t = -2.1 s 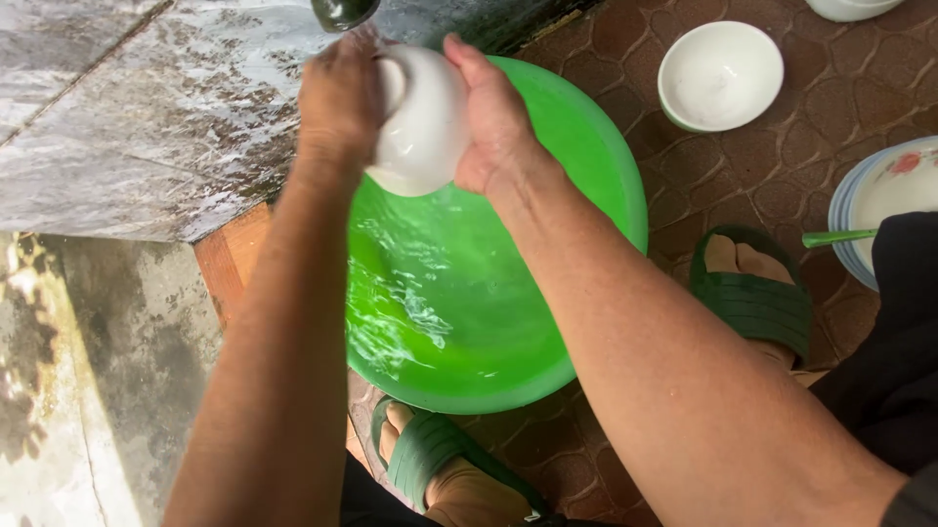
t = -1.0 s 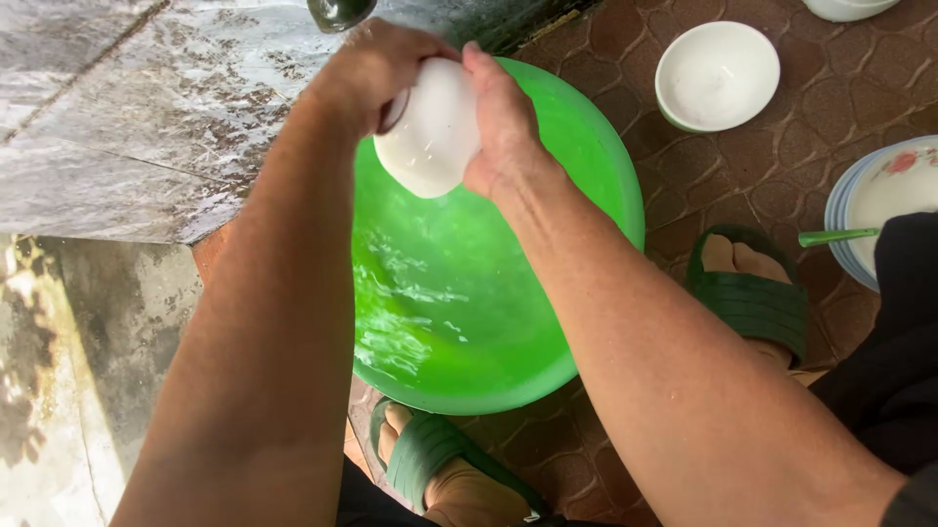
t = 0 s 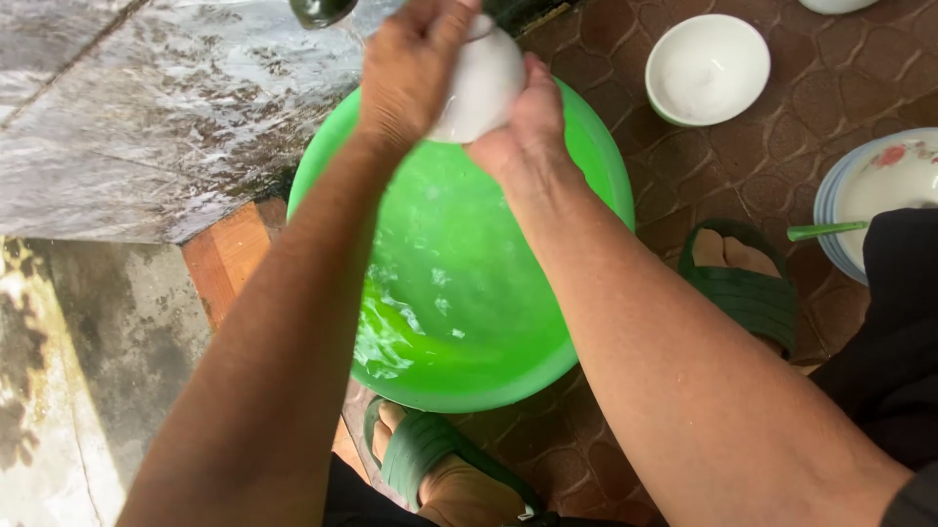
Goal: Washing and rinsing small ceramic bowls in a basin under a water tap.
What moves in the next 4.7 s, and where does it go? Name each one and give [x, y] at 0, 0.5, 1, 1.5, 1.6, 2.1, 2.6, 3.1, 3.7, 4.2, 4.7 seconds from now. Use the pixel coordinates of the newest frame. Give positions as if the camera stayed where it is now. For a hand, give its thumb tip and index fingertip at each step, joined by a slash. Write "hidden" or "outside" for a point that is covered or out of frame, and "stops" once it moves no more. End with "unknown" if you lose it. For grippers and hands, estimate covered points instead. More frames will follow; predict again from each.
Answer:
small white ceramic bowl: [469, 79] [456, 92] [435, 104] [416, 132] [424, 120] [411, 140] [397, 133] [427, 127] [436, 106] [419, 137] [429, 108]
left hand: outside [478, 58]/[427, 19] [457, 55]/[437, 56] [431, 40]/[412, 57] [445, 49]/[419, 50] [401, 49]/[403, 84] [394, 1]/[410, 41] [453, 42]/[431, 30] [450, 59]/[383, 28] [397, 32]/[393, 70] [457, 70]/[406, 30]
right hand: [531, 58]/[474, 33] [515, 61]/[451, 52] [481, 50]/[416, 61] [448, 46]/[405, 58] [461, 45]/[416, 55] [439, 55]/[402, 77] [423, 40]/[378, 56] [470, 34]/[416, 55] [487, 35]/[443, 53] [442, 49]/[402, 76] [471, 34]/[411, 49]

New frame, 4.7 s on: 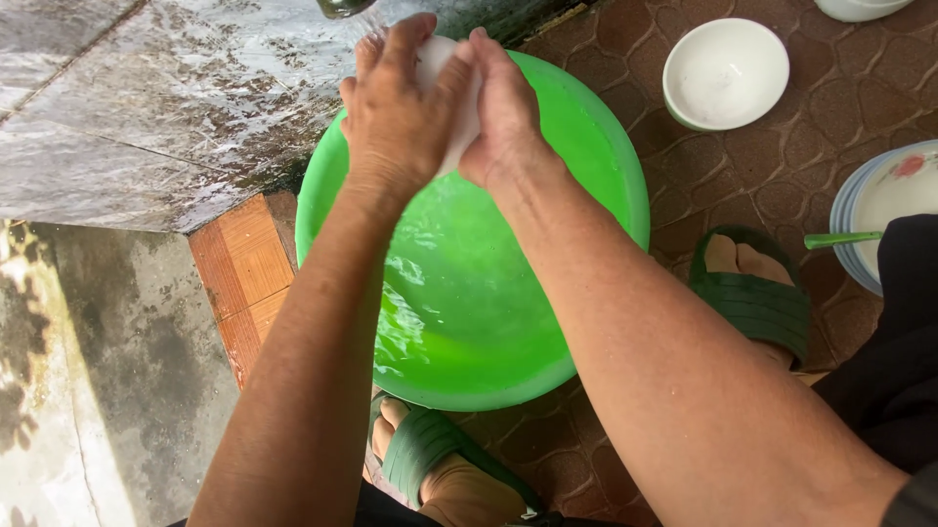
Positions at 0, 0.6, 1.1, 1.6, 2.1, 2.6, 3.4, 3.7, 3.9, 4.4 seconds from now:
small white ceramic bowl: [437, 102] [412, 116] [414, 112] [397, 118] [426, 77] [456, 72] [430, 94] stops
left hand: [467, 65]/[415, 22] [322, 74]/[409, 90] [336, 45]/[375, 63] [307, 55]/[353, 56] [353, 33]/[385, 45] [408, 2]/[432, 6] [393, 1]/[437, 31] [380, 19]/[416, 29] [386, 17]/[416, 24] [384, 14]/[418, 18]
right hand: [482, 28]/[419, 42] [457, 30]/[417, 48] [457, 27]/[422, 53] [457, 28]/[395, 57] outside/[421, 10] outside/[453, 2] [468, 2]/[424, 22] outside/[426, 16] [483, 3]/[439, 21] [481, 1]/[429, 23]

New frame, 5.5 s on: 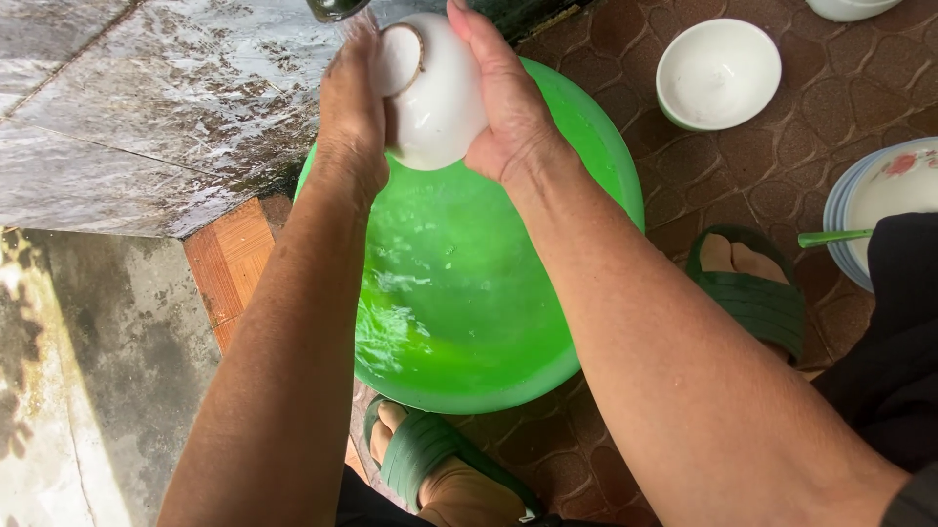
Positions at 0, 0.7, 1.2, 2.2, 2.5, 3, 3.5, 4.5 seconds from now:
small white ceramic bowl: [429, 92] [431, 94] [431, 85] [397, 55] [390, 50] [385, 56] [395, 58] [396, 62]
left hand: [351, 37]/[385, 43] [380, 18]/[403, 38] [372, 15]/[397, 32] [319, 15]/[371, 33] [328, 2]/[358, 20] [329, 13]/[355, 29] [338, 19]/[367, 33] [339, 21]/[370, 36]
right hand: outside/[415, 21] outside/[412, 34] outside/[416, 28] [414, 6]/[398, 2] [410, 13]/[390, 18] [399, 18]/[386, 13] [415, 8]/[394, 3] [417, 19]/[396, 17]

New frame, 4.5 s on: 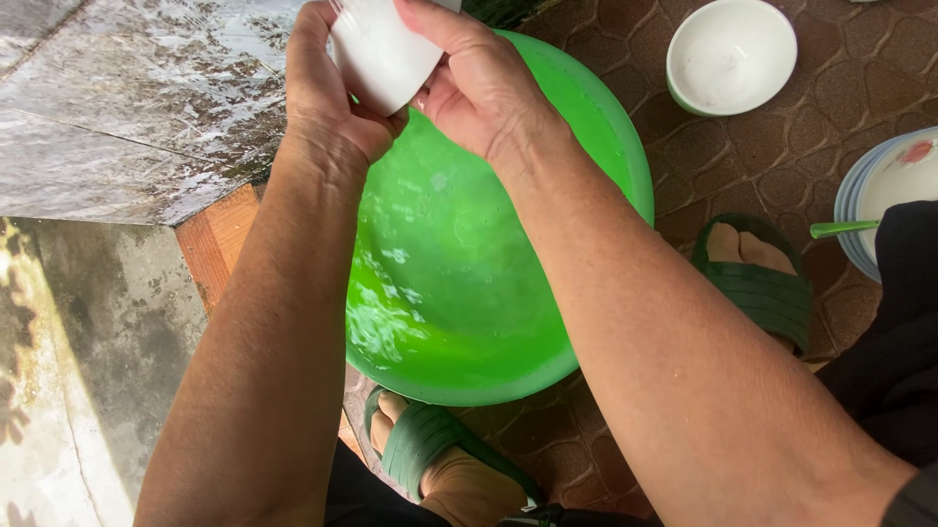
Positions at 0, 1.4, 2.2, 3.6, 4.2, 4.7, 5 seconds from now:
small white ceramic bowl: [390, 47] [392, 64] [448, 53] [412, 75] [384, 87] [388, 48] [414, 43]
left hand: [327, 2]/[362, 18] outside outside outside/[428, 9] outside/[395, 16] outside/[350, 25] [359, 10]/outside
right hand: outside [395, 15]/[379, 12] outside outside/[412, 0] outside/[375, 6] [332, 87]/[328, 66] [356, 128]/[356, 57]

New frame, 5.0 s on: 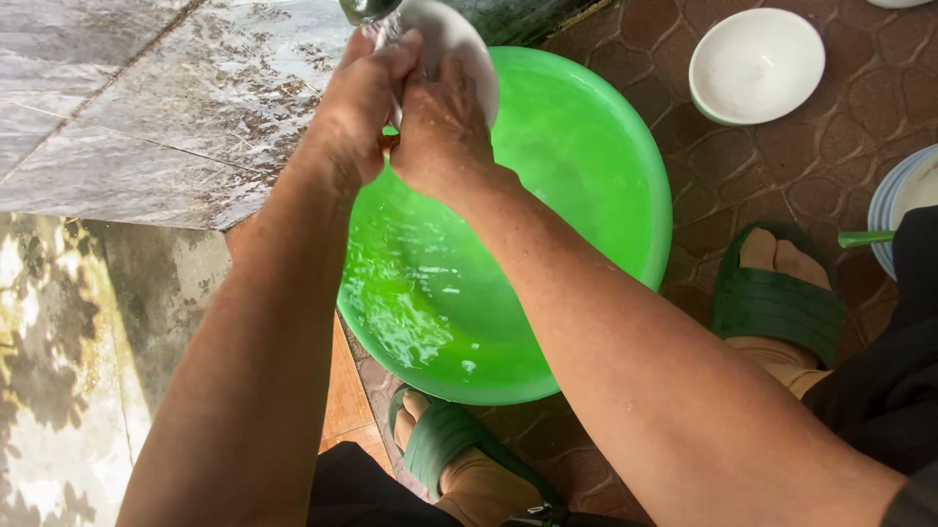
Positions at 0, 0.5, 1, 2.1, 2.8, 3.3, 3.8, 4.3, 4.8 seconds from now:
small white ceramic bowl: [443, 66] [408, 81] [407, 68] [418, 87] [415, 66] [410, 67] [396, 63] [398, 89] [398, 76]
left hand: [394, 40]/[402, 23] [364, 38]/[403, 43] [451, 59]/[445, 61] [443, 64]/[430, 77] [465, 100]/[466, 94] [455, 67]/[438, 67] [454, 44]/[443, 40] [442, 67]/[420, 71] [455, 62]/[451, 49]
right hand: [389, 144]/[390, 80] [436, 15]/[453, 15] outside/[423, 16] [428, 21]/[438, 39] [459, 25]/[416, 48] [445, 17]/[441, 31] [437, 8]/[418, 30] [420, 29]/[403, 54] [436, 17]/[399, 48]

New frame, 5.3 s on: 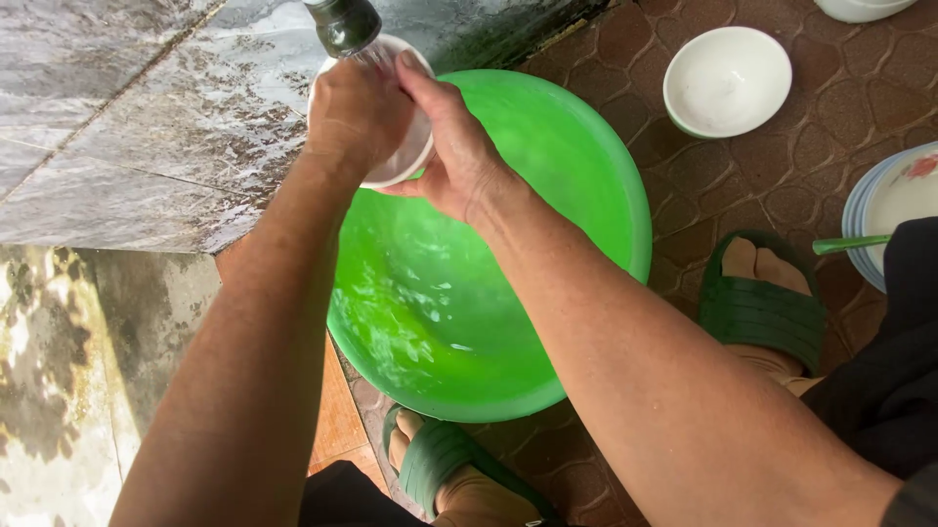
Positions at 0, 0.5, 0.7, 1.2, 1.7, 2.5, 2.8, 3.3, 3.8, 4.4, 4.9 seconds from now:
small white ceramic bowl: [374, 111] [383, 104] [375, 105] [377, 109] [375, 115] [380, 119] [382, 122] [389, 132] [393, 134] [400, 142] [404, 128]
left hand: [415, 85]/[388, 87] [436, 101]/[423, 92] [425, 82]/[415, 84] [419, 85]/[411, 83] [431, 102]/[414, 91] [440, 117]/[409, 96] [439, 130]/[419, 111] [440, 125]/[430, 114] [439, 123]/[427, 113] [442, 133]/[436, 122] [366, 117]/[359, 86]
right hand: [412, 54]/[376, 76] [424, 51]/[384, 77] [419, 54]/[381, 78] [421, 62]/[381, 80] [421, 62]/[383, 81] [422, 70]/[389, 90] [425, 76]/[393, 95] [428, 79]/[395, 100] [434, 84]/[402, 105] [436, 93]/[408, 115] [442, 82]/[408, 94]

